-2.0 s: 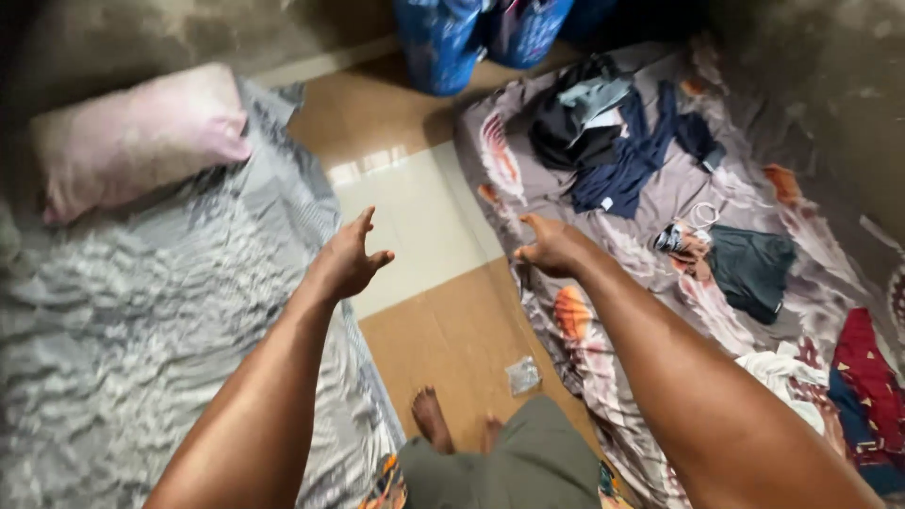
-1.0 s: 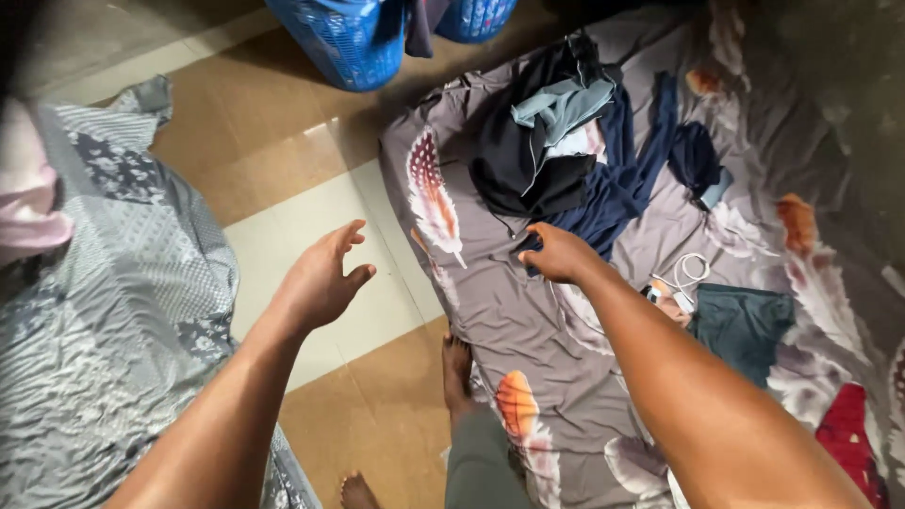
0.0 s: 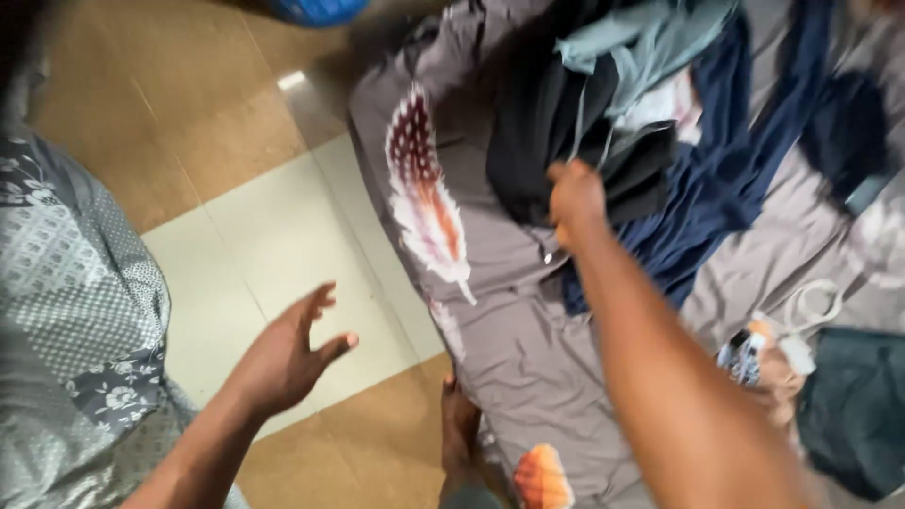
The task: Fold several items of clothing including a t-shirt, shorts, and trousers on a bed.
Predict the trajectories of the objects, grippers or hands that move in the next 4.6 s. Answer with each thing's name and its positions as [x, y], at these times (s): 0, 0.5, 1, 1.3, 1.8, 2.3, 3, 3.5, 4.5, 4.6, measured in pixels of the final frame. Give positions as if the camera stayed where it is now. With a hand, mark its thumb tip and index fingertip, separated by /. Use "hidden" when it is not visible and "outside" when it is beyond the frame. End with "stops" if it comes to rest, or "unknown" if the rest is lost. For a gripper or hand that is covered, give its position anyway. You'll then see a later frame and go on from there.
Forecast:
black shorts with grey lining: [587, 120] [387, 395] outside outside outside outside outside outside outside outside
left hand: [353, 334]/[326, 284] [340, 409]/[354, 380] outside outside outside outside outside outside outside outside
right hand: [544, 188]/[551, 187] outside outside outside outside outside unknown

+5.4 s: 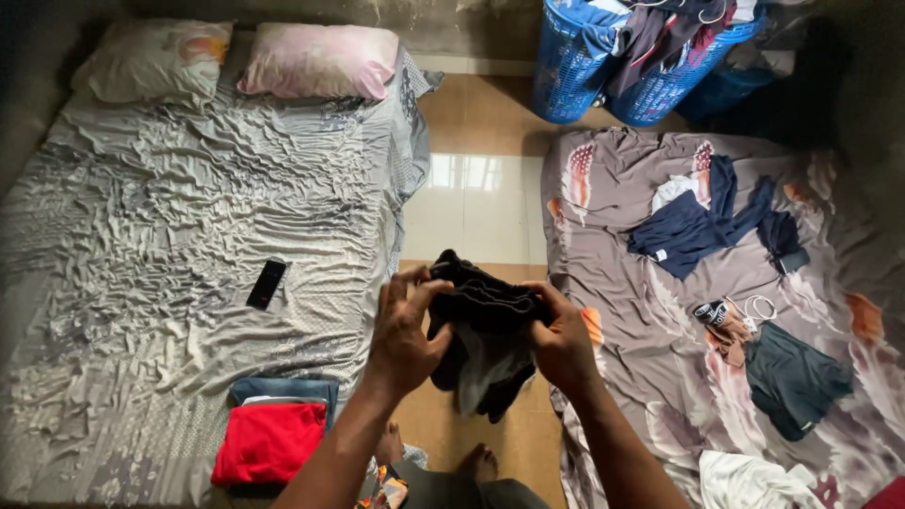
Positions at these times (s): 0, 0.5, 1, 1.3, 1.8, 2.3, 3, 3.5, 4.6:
black shorts with grey lining: [484, 328] [487, 337] [474, 328] [468, 347] [454, 367] [431, 362] [425, 360] [420, 353] [479, 333]
left hand: [448, 328]/[447, 287] [450, 341]/[446, 309] [431, 341]/[428, 324] [405, 373]/[433, 356] [381, 330]/[411, 329] [382, 351]/[406, 351] [365, 361]/[389, 360] [391, 339]/[414, 340] [406, 314]/[415, 319]
right hand: [528, 319]/[514, 292] [550, 315]/[529, 291] [546, 300]/[534, 280] [556, 279]/[544, 246] [521, 248]/[523, 228] [516, 369]/[501, 371] [541, 339]/[522, 346] [526, 351]/[532, 366] [581, 312]/[577, 290]

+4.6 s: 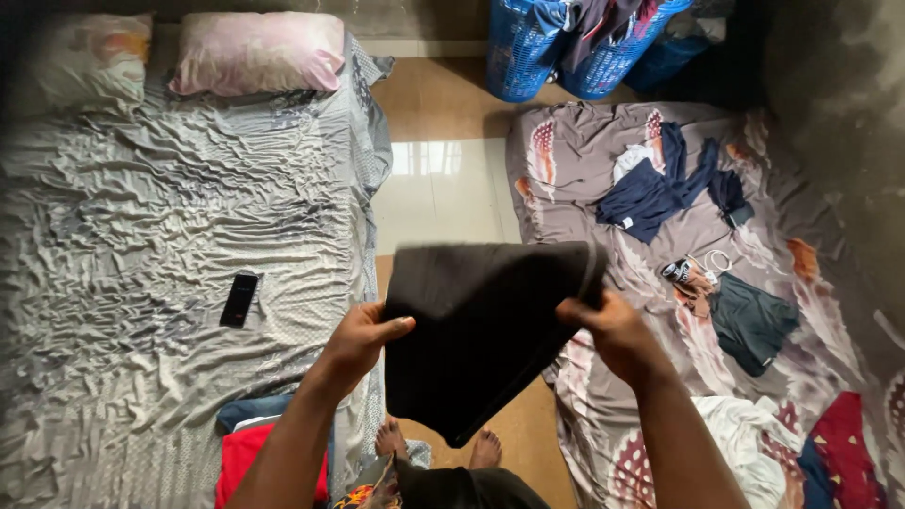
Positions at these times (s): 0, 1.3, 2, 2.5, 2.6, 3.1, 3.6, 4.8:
black shorts with grey lining: [484, 328] [432, 352] [512, 329] [512, 340] [492, 334] [425, 368] [451, 378] [513, 330]
left hand: [406, 317]/[415, 320] [432, 293]/[425, 301] [440, 313]/[443, 268] [456, 326]/[476, 320] [450, 309]/[464, 305] [424, 323]/[440, 308] [409, 337]/[431, 312] [397, 304]/[393, 302]
right hand: [584, 296]/[577, 275] [487, 348]/[486, 321] [538, 299]/[532, 289] [569, 276]/[561, 282] [542, 259]/[533, 271] [523, 276]/[523, 253] [532, 355]/[523, 350] [591, 324]/[586, 300]

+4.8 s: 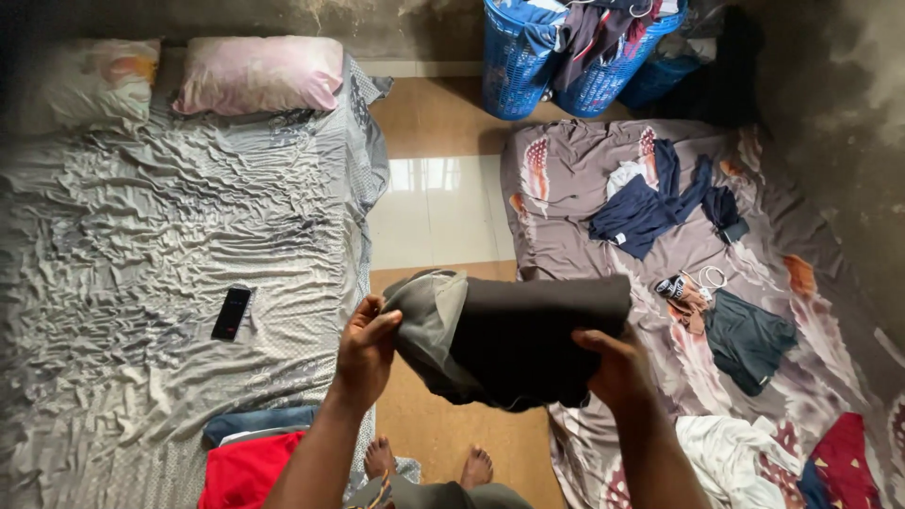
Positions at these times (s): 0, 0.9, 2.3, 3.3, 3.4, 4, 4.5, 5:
black shorts with grey lining: [506, 339] [476, 371] [426, 361] [444, 358] [447, 360] [504, 401] [468, 477] [423, 476]
left hand: [392, 313]/[389, 312] [419, 314]/[443, 316] [404, 318]/[423, 320] [480, 326]/[495, 330] [483, 328]/[496, 333] [476, 363]/[439, 311] [427, 458]/[429, 412] [330, 478]/[354, 430]
right hand: [583, 334]/[578, 311] [542, 297]/[529, 291] [521, 292]/[509, 286] [486, 431]/[470, 349] [477, 425]/[473, 334] [530, 374]/[511, 356] [490, 430]/[458, 391] [478, 389]/[454, 395]

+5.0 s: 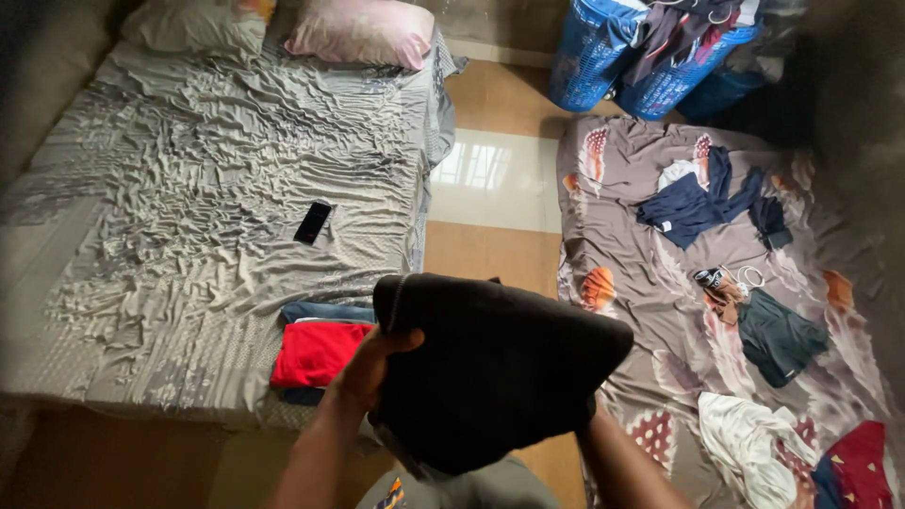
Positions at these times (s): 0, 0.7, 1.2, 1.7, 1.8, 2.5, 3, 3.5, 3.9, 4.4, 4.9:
black shorts with grey lining: [488, 368] [475, 370] [514, 374] [520, 389] [517, 386] [383, 361] [280, 351] [281, 358] [291, 353] [289, 346] [288, 366]
left hand: [419, 342]/[435, 319] [408, 331]/[429, 341] [433, 339]/[448, 351] [432, 365]/[441, 389] [428, 364]/[433, 392] [308, 340]/[324, 354] [223, 342]/[225, 358] [237, 363]/[228, 352] [248, 357]/[239, 357] [256, 364]/[221, 349] [269, 382]/[247, 347]
right hand: [542, 305]/[515, 316] [558, 315]/[539, 333] [583, 320]/[560, 332] [578, 315]/[549, 326] [576, 313]/[546, 324] [466, 308]/[452, 326] [370, 317]/[352, 332] [355, 339]/[338, 356] [352, 353]/[349, 356] [345, 360]/[358, 333] [316, 395]/[322, 343]

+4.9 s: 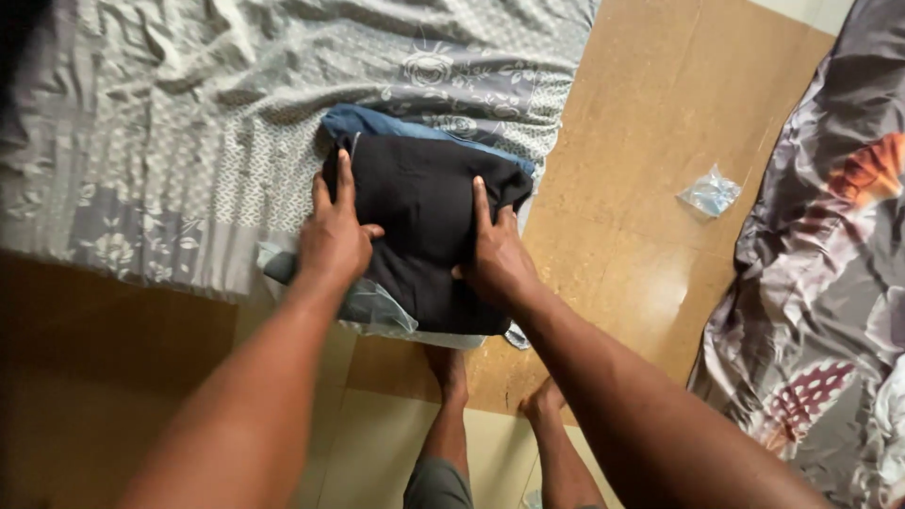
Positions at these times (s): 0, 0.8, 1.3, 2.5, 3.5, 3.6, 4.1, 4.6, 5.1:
black shorts with grey lining: [417, 233] [451, 360] [451, 360] [451, 360] [451, 360] [451, 360] hidden hidden hidden
left hand: [379, 230]/[339, 151] [396, 242]/[349, 130] [679, 383]/[687, 289] unknown
right hand: [456, 275]/[485, 179] [663, 298]/[676, 246] outside outside outside outside unknown

